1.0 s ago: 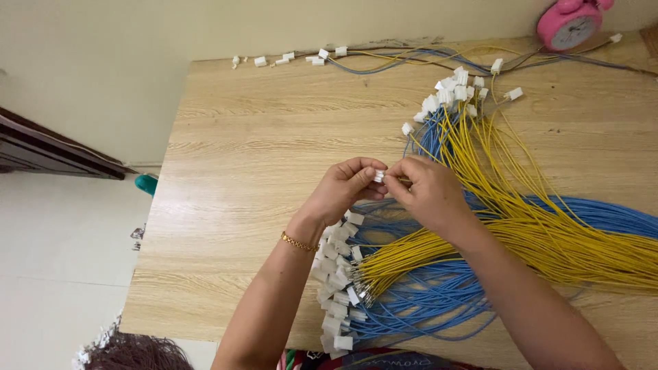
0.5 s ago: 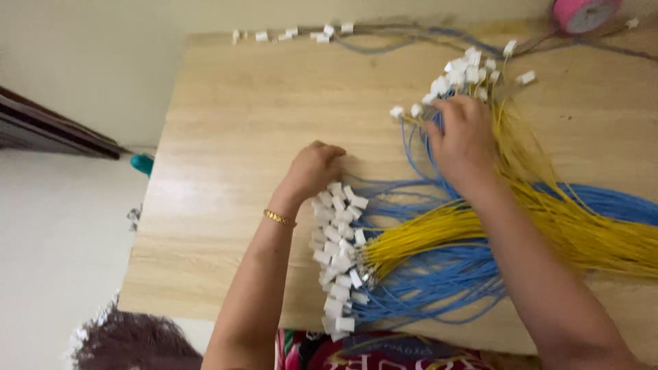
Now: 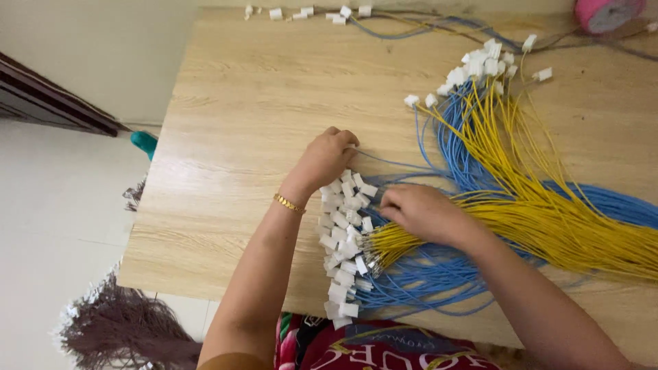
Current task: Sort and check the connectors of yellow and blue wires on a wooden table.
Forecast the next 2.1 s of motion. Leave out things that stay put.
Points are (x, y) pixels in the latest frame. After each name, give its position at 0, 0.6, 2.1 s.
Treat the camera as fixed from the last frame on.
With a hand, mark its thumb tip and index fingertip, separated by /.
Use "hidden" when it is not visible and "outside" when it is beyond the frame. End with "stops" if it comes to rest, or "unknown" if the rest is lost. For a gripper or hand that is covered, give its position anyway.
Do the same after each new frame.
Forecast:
white connector with blue wire: (351, 147) (381, 132) hidden
left hand: (353, 152)/(353, 147) (375, 129)/(387, 124) (369, 194)/(372, 179)
right hand: (385, 217)/(388, 212) (413, 139)/(415, 137) (384, 238)/(383, 226)

